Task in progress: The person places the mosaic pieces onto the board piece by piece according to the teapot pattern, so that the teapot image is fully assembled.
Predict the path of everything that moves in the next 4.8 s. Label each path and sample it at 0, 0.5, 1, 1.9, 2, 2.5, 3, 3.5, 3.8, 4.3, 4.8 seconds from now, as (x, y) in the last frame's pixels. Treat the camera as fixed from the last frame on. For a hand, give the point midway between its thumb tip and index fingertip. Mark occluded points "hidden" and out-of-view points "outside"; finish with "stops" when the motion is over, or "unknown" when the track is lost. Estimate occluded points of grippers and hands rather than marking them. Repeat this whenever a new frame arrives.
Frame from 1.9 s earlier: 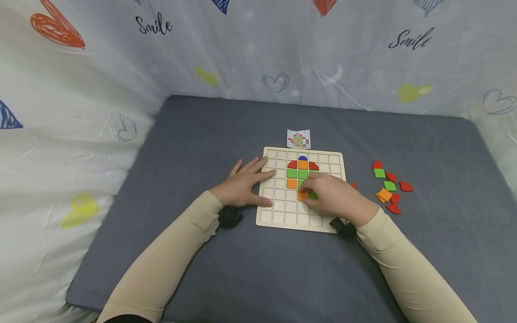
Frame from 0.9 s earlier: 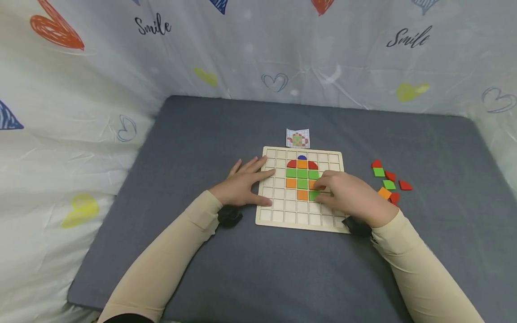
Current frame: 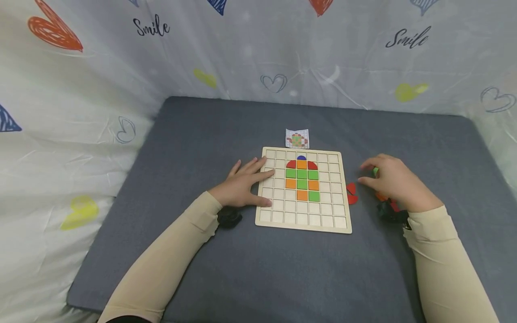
green square tile: (376, 171) (377, 171) (377, 170) (355, 175) (350, 176) (334, 182) (306, 185) (293, 194) stops
right hand: (358, 176) (376, 172) (374, 172) (350, 176) (347, 177) (330, 184) (305, 188) (292, 199) stops

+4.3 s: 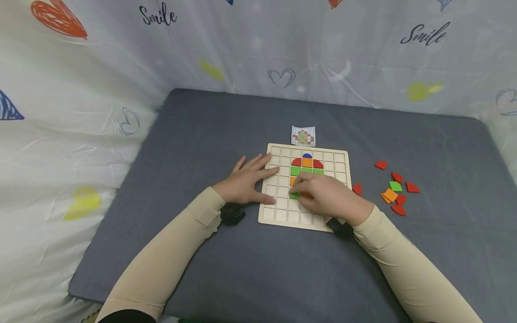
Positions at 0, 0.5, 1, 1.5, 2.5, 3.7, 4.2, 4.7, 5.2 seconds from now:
orange square tile: (390, 195) (390, 195) (390, 195) (390, 195) hidden (387, 195) (388, 194) (369, 191) (348, 194)
right hand: (293, 197) (295, 196) (295, 198) (303, 198) (351, 190) (385, 192) (382, 197) (362, 193) (341, 197)

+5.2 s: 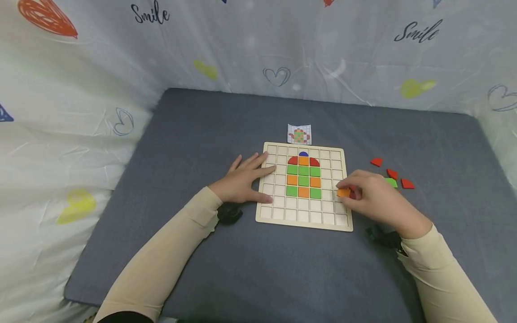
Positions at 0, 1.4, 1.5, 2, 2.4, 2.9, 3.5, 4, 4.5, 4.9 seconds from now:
orange square tile: (344, 192) (316, 207) stops
right hand: (337, 195) (310, 211) (310, 210) (311, 209) (311, 209) (318, 208) (352, 188) (380, 184) (388, 185) (385, 184)

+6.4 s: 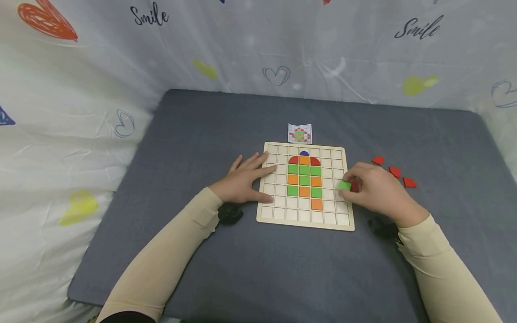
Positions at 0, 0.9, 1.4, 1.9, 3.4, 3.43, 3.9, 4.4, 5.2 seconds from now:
green square tile: (344, 186) (307, 201) stops
orange square tile: (383, 194) (383, 194) (383, 194) (383, 194) (383, 194) (383, 194) (383, 194) (383, 194) (371, 191)
right hand: (342, 189) (304, 204) (301, 207) (300, 208) (335, 200) (337, 199) (367, 192) (382, 195) (372, 195)

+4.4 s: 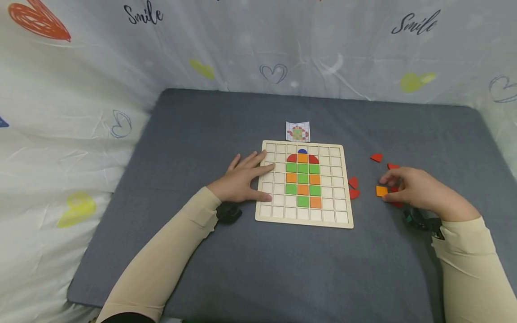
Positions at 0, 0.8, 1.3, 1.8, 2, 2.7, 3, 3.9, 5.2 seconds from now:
orange square tile: (381, 191) (369, 189) (367, 186) (353, 185) (343, 187) (307, 194) (295, 199) (290, 200) (291, 201)
right hand: (380, 192) (370, 192) (366, 189) (352, 190) (341, 192) (306, 199) (295, 202) (291, 204) (328, 177)

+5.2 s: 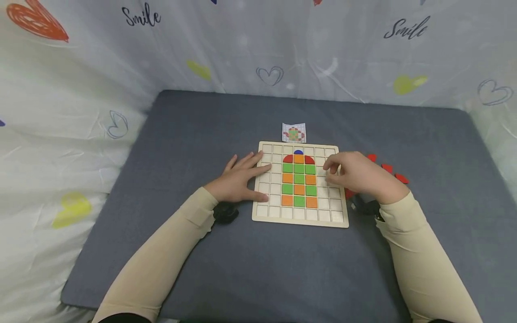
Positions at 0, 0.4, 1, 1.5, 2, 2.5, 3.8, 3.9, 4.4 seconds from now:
red quarter-circle tile: (348, 181) (348, 181) (348, 181) (348, 178) (341, 170) (326, 168) (321, 171) stops
right hand: (324, 177) (343, 182) (345, 183) (347, 180) (339, 173) (324, 168) (325, 166) (329, 166) (347, 188)

